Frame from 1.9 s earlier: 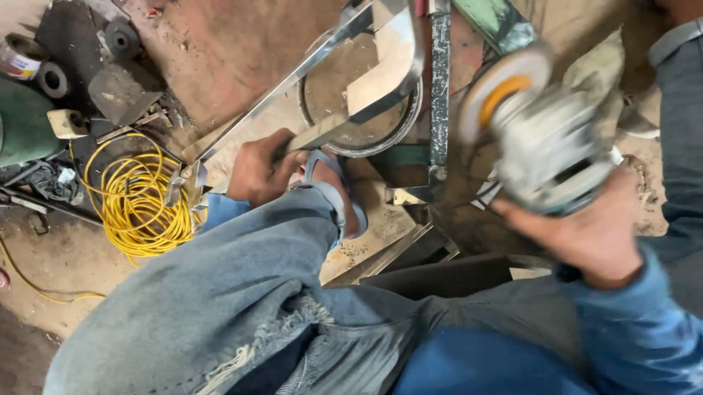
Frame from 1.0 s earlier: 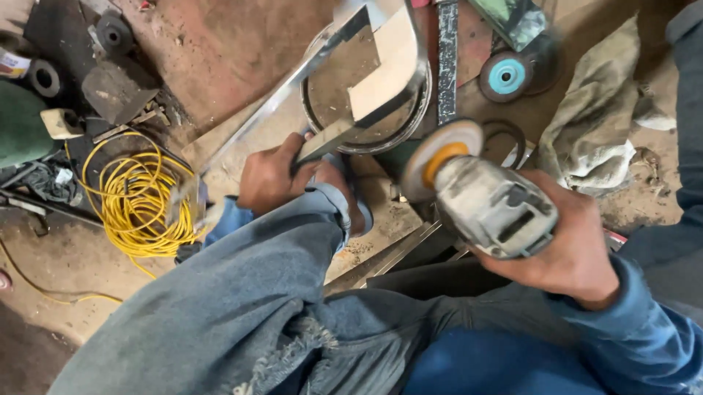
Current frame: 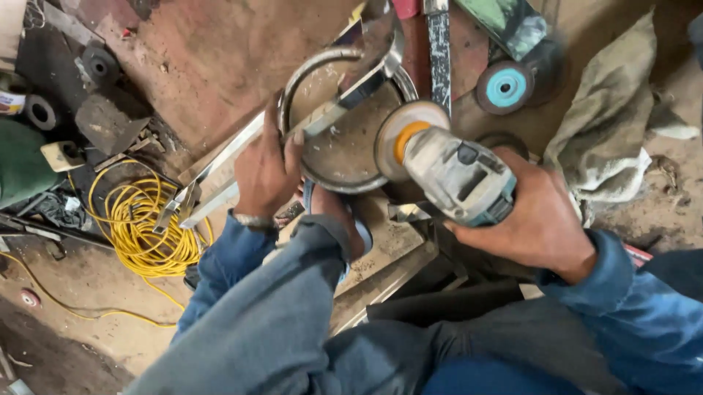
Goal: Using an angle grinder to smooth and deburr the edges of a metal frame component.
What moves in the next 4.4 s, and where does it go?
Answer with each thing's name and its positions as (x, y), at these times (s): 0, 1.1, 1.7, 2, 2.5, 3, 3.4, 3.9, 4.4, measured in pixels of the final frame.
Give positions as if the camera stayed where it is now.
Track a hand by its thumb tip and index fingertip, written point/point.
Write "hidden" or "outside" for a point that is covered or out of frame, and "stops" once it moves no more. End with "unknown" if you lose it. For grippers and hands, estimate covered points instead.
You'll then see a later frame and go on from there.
angle grinder with orange-hub disc: (453, 170) (453, 136) (462, 133) (423, 134) (429, 126) (439, 116) (433, 127) (422, 136) (420, 137)
polished steel tube frame: (302, 118) (296, 108) (301, 103) (301, 107) (294, 110) (294, 108) (295, 108) (292, 110) (296, 106)
left hand: (299, 131)/(271, 91) (313, 127)/(276, 74) (340, 106)/(310, 114) (326, 108)/(309, 112) stops
right hand: (453, 225)/(474, 164) (449, 199)/(448, 141) (459, 192)/(465, 133) (428, 184)/(446, 129) (430, 178)/(445, 115) (435, 174)/(442, 119) (433, 175)/(454, 121) (428, 184)/(454, 125) (429, 186)/(450, 133)

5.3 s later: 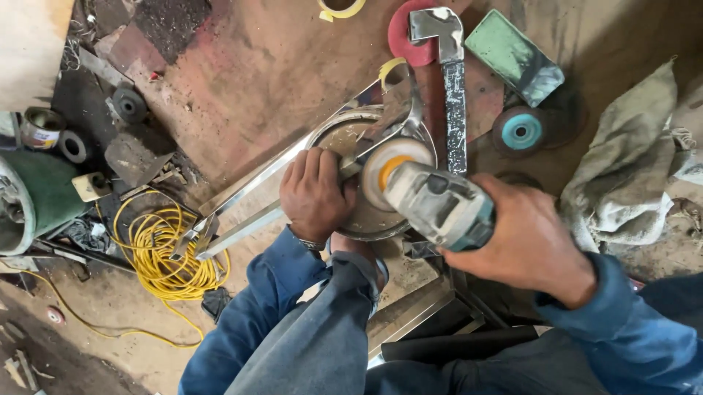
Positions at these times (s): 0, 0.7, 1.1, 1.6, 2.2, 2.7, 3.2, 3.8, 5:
angle grinder with orange-hub disc: (431, 197) (431, 196) (435, 194) (437, 196) (469, 179) (460, 172) (463, 182) (463, 180) (457, 171)
right hand: (445, 249)/(461, 192) (443, 248)/(467, 200) (444, 248)/(462, 197) (449, 252)/(460, 191) (468, 238)/(480, 177) (460, 239)/(468, 175) (465, 242)/(470, 176) (463, 238)/(468, 175) (454, 238)/(462, 185)

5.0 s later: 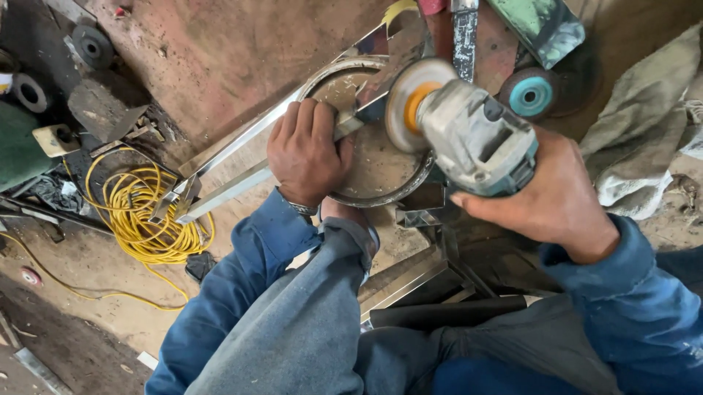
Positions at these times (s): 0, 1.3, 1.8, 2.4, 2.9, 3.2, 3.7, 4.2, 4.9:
angle grinder with orange-hub disc: (468, 132) (430, 163) (449, 160) (445, 155) (429, 165) (440, 164) (469, 132) (432, 163) (430, 162)
polished steel tube frame: (308, 122) (305, 125) (299, 126) (293, 130) (295, 129) (295, 130) (306, 123) (305, 127) (301, 127)
right hand: (460, 205)/(472, 149) (439, 221)/(474, 170) (449, 217)/(488, 161) (433, 213)/(474, 157) (427, 219)/(466, 170) (433, 218)/(464, 161) (442, 202)/(462, 156) (437, 211)/(473, 165) (428, 218)/(470, 169)

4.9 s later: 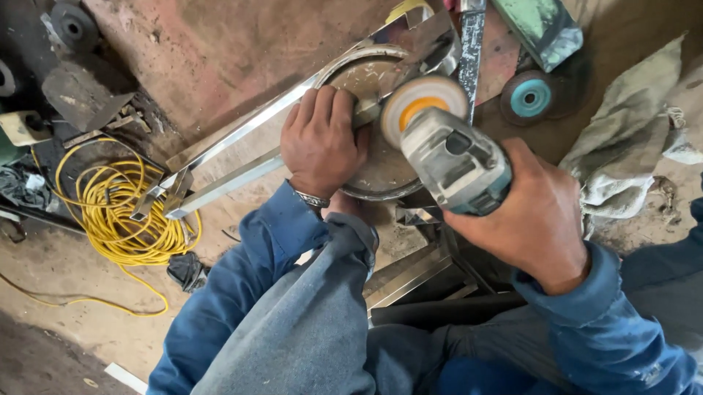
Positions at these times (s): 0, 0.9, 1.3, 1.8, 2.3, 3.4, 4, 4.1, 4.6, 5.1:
angle grinder with orange-hub disc: (448, 151) (454, 154) (445, 146) (444, 154) (444, 159) (500, 136) (467, 141) (459, 142) (482, 131) (517, 130)
polished steel tube frame: (316, 113) (313, 115) (316, 112) (315, 114) (317, 114) (301, 124) stops
left hand: (362, 117)/(345, 110) (360, 118)/(347, 112) (355, 117)/(348, 112) (361, 114)/(348, 110) (360, 118)/(346, 111) (367, 123)/(347, 107) (373, 123)/(350, 105) (372, 122)/(351, 105) (379, 118)/(352, 103) (379, 118)/(355, 101)
right hand: (445, 208)/(489, 158) (446, 210)/(486, 158) (437, 208)/(474, 161) (440, 211)/(475, 165) (441, 212)/(475, 166) (467, 194)/(508, 151) (443, 200)/(491, 156) (440, 203)/(481, 159) (452, 193)/(492, 151) (469, 186)/(508, 152)

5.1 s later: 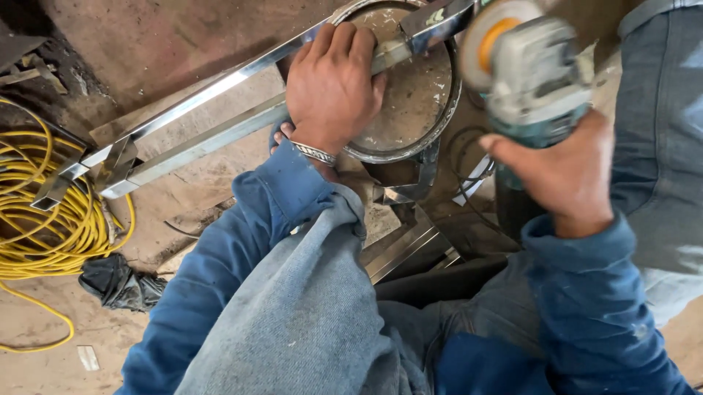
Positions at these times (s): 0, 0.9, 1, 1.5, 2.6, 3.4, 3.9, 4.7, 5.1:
angle grinder with orange-hub disc: (531, 79) (487, 88) (470, 97) (466, 98) (467, 101) (478, 84) (471, 97) (506, 74) (526, 79)
polished steel tube frame: (294, 72) (282, 74) (282, 72) (279, 72) (283, 72) (286, 71) (286, 71) (299, 70) (301, 69)
left hand: (383, 75)/(366, 50) (367, 74)/(363, 52) (363, 77)/(363, 50) (367, 67)/(363, 52) (372, 72)/(363, 50) (365, 73)/(364, 48) (365, 73)/(363, 50) (377, 75)/(364, 53) (380, 72)/(365, 50)
right hand: (483, 135)/(515, 104) (452, 151)/(478, 110) (446, 159)/(475, 122) (445, 161)/(474, 121) (447, 162)/(473, 120) (444, 147)/(481, 111) (446, 157)/(476, 118) (467, 141)/(497, 95) (483, 131)/(508, 77)

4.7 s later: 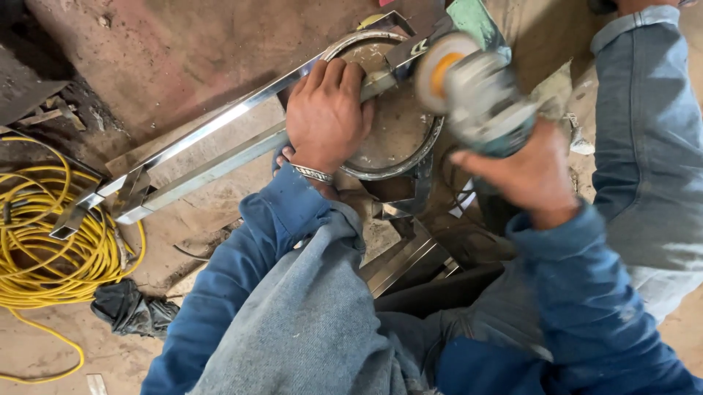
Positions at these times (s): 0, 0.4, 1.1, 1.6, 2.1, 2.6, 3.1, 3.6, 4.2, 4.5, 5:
angle grinder with orange-hub disc: (483, 97) (501, 99) (525, 95) (519, 112) (532, 104) (515, 130) (489, 111) (492, 109) (487, 106) (468, 131) (493, 90)
polished steel tube frame: (299, 101) (301, 100) (315, 98) (343, 83) (325, 92) (352, 86) (354, 72) (352, 72) (349, 72) (348, 73) (343, 77)
left hand: (369, 102)/(356, 84) (372, 99)/(356, 81) (365, 104)/(353, 83) (385, 90)/(350, 79) (357, 108)/(339, 92) (379, 98)/(362, 95) (386, 90)/(362, 92) (387, 95)/(357, 95) (386, 93)/(359, 93) (383, 95)/(357, 93) (378, 96)/(354, 95)
right hand: (454, 157)/(478, 114) (467, 147)/(486, 98) (506, 119)/(519, 81) (500, 115)/(510, 118) (518, 112)/(519, 107) (528, 180)/(511, 137) (507, 154)/(491, 110) (514, 149)/(484, 115) (503, 150)/(485, 104) (491, 167)/(494, 116) (507, 138)/(481, 108)

